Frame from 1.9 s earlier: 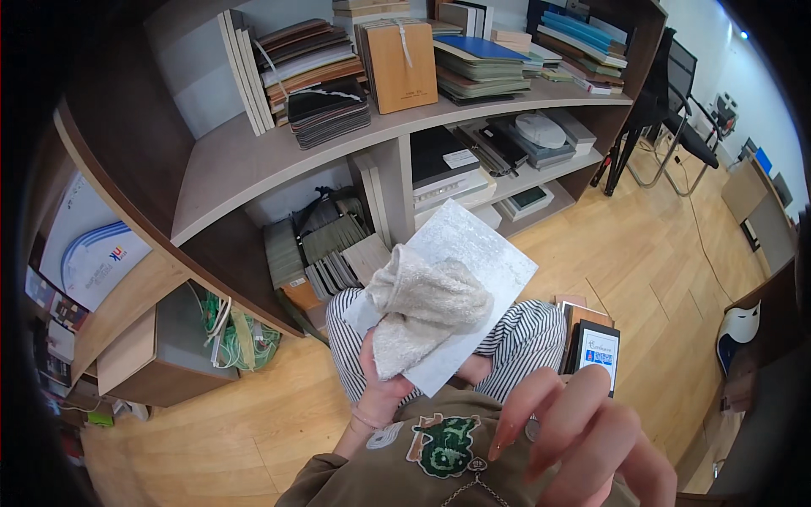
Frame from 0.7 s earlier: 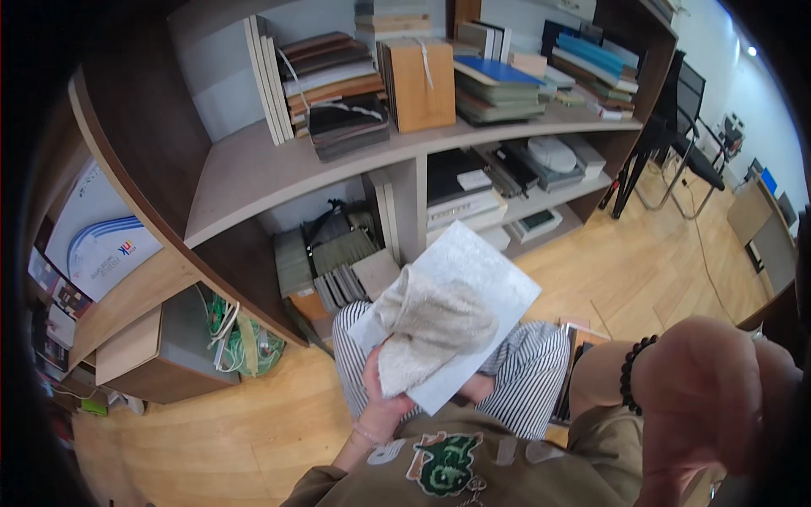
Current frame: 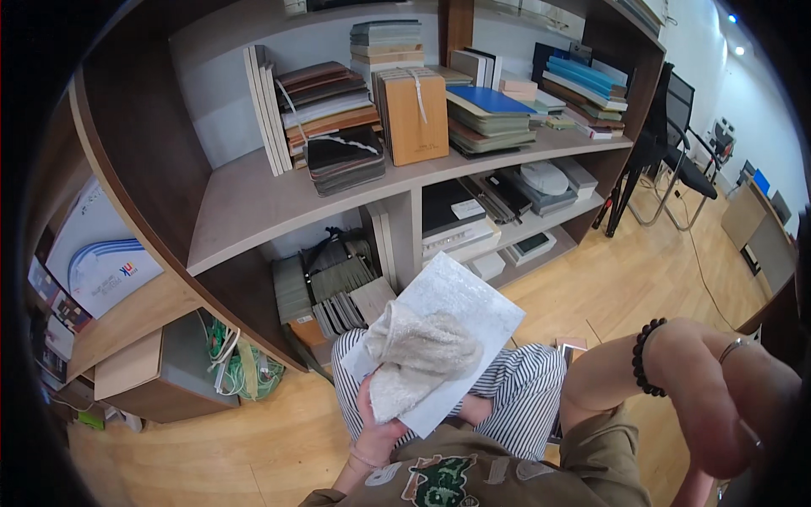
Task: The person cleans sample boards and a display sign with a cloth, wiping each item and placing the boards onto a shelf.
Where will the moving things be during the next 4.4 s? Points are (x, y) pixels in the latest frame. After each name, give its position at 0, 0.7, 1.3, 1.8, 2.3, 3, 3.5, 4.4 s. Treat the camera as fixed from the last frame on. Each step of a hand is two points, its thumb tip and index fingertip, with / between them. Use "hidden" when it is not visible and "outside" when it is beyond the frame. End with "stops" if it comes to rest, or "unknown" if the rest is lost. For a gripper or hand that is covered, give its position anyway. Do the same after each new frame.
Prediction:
off-white cleaning cloth: (418, 356) (418, 361) (403, 370) (435, 360) (412, 373) (502, 297) (495, 323) (484, 296)
light grey sample board with blue writing: (440, 337) (436, 345) (424, 343) (443, 337) (452, 336) (432, 340) (426, 340) (439, 366)
left hand: (365, 382)/(391, 362) (366, 403)/(393, 369) (376, 382)/(396, 352) (372, 374)/(411, 346) (371, 381)/(410, 342) (358, 393)/(395, 350) (350, 395)/(389, 352) (424, 419)/(422, 367)
right hand: (660, 456)/(720, 421) (624, 459)/(652, 411) (402, 395)/(397, 341) (444, 362)/(440, 327) (426, 395)/(404, 371) (487, 334)/(493, 298) (495, 345)/(500, 318) (487, 316)/(497, 277)

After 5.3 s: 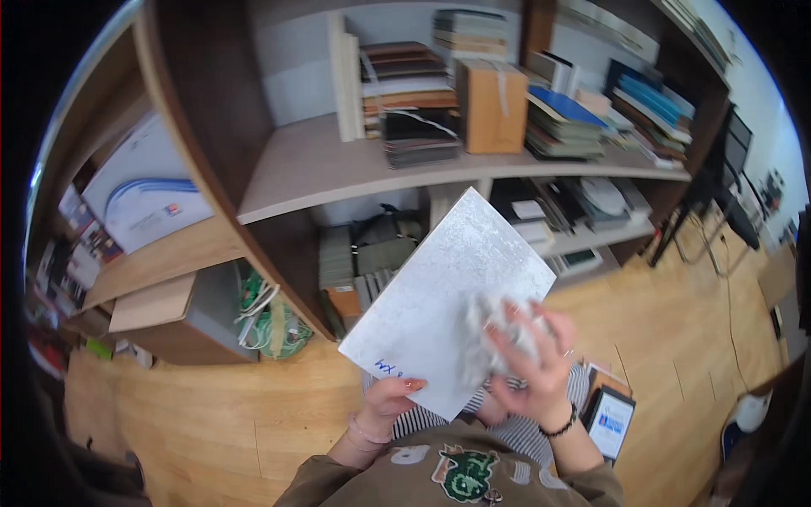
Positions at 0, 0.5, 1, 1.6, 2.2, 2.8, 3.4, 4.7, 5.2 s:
off-white cleaning cloth: (499, 340) (301, 181) (309, 64) (308, 153) (307, 166) (555, 343) (578, 362) (594, 369) (600, 370)
light grey sample board with blue writing: (446, 304) (255, 174) (305, 91) (331, 79) (333, 78) (328, 86) stops
left hand: (404, 382)/(423, 335) (226, 183)/(248, 148) (314, 62)/(287, 60) (348, 76)/(321, 52) (342, 69)/(305, 52) unknown
right hand: (504, 369)/(496, 332) (332, 219)/(311, 164) (315, 105)/(334, 80) (330, 177)/(337, 147) (337, 190)/(341, 155) (536, 354)/(555, 331) (556, 369)/(574, 354) (567, 377)/(591, 360) (574, 381)/(599, 365)

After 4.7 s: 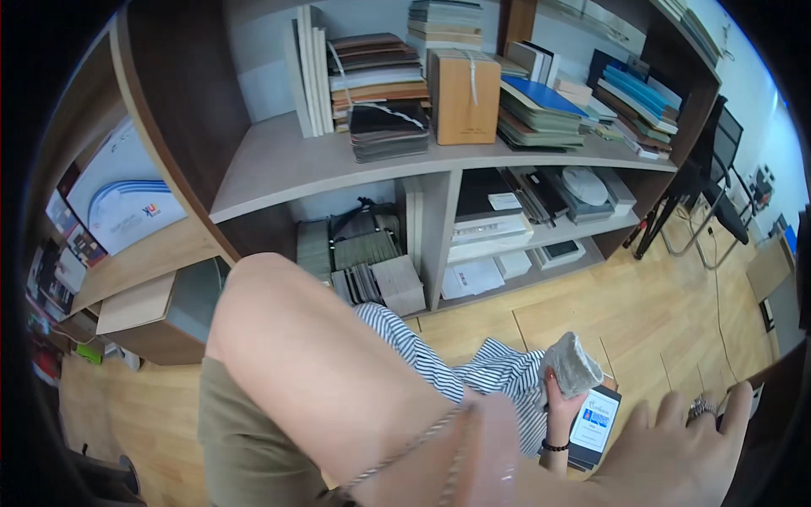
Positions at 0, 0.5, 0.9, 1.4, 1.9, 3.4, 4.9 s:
off-white cleaning cloth: (573, 364) (580, 364) (583, 366) (629, 437) (587, 473) hidden (450, 389)
black Sherwin-Williams display sign: (593, 422) (593, 422) (593, 422) (593, 422) (585, 419) (626, 361) (456, 325)
left hand: outside/(719, 439) (500, 418)/(568, 327) (537, 287)/(575, 240) (526, 370)/(546, 357) (468, 386)/(481, 376) outside (449, 417)/(455, 382)
right hand: (545, 372)/(570, 355) (553, 376)/(580, 359) (562, 376)/(578, 362) (646, 432)/(649, 428) (587, 445)/(592, 456) (635, 408)/(630, 404) (494, 426)/(490, 384)

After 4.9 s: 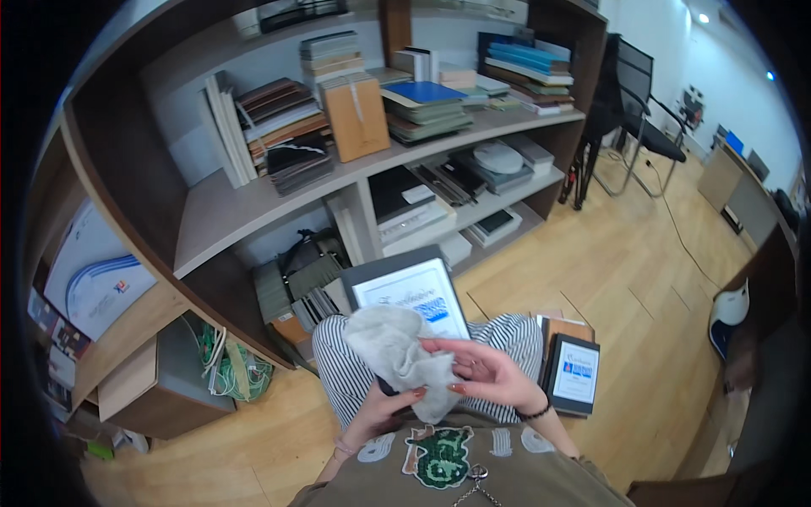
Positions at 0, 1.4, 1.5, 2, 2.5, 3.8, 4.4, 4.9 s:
off-white cleaning cloth: (403, 355) (313, 355) (311, 362) (321, 372) (257, 400) (231, 464) (245, 444) (248, 425)
black Sherwin-Williams display sign: (408, 311) (307, 313) (306, 315) (322, 329) (237, 346) (192, 406) (211, 385) (222, 374)
left hand: (420, 390)/(419, 359) (331, 394)/(318, 355) (331, 402)/(317, 362) (346, 421)/(329, 368) (291, 445)/(264, 400) (272, 506)/(236, 466) (275, 481)/(238, 445) (276, 462)/(248, 426)
right hand: (459, 383)/(440, 344) (376, 414)/(375, 419) (362, 420)/(362, 425) (374, 416)/(369, 421) (396, 417)/(393, 426) (387, 427)/(394, 438) (395, 414)/(397, 428) (385, 442)/(391, 443)

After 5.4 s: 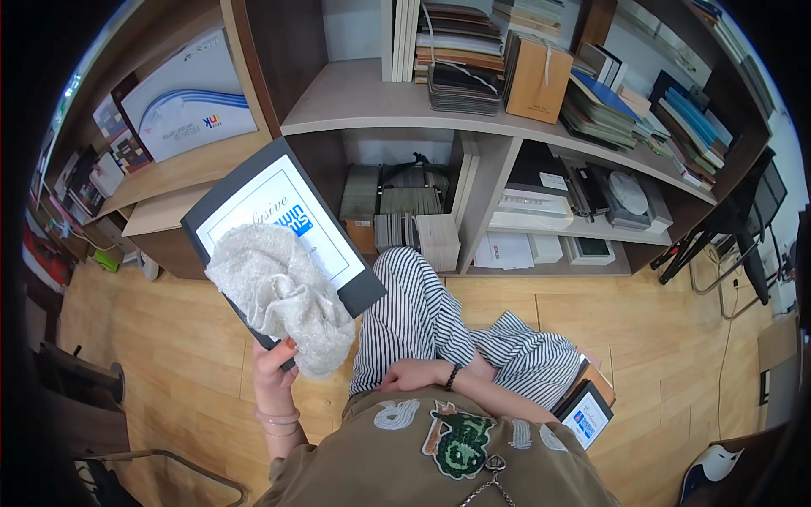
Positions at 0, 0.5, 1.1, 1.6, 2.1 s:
off-white cleaning cloth: (281, 295) (288, 286) (491, 262) (474, 258) (422, 274)
black Sherwin-Williams display sign: (283, 241) (291, 234) (491, 218) (514, 247) (473, 229)
left hand: (287, 345)/(285, 302) (299, 338)/(296, 291) (480, 311)/(484, 259) (474, 341)/(484, 287) (414, 312)/(434, 282)
right hand: (381, 392)/(388, 398) (382, 380)/(389, 389) (558, 318)/(579, 286) (485, 329)/(475, 280) outside

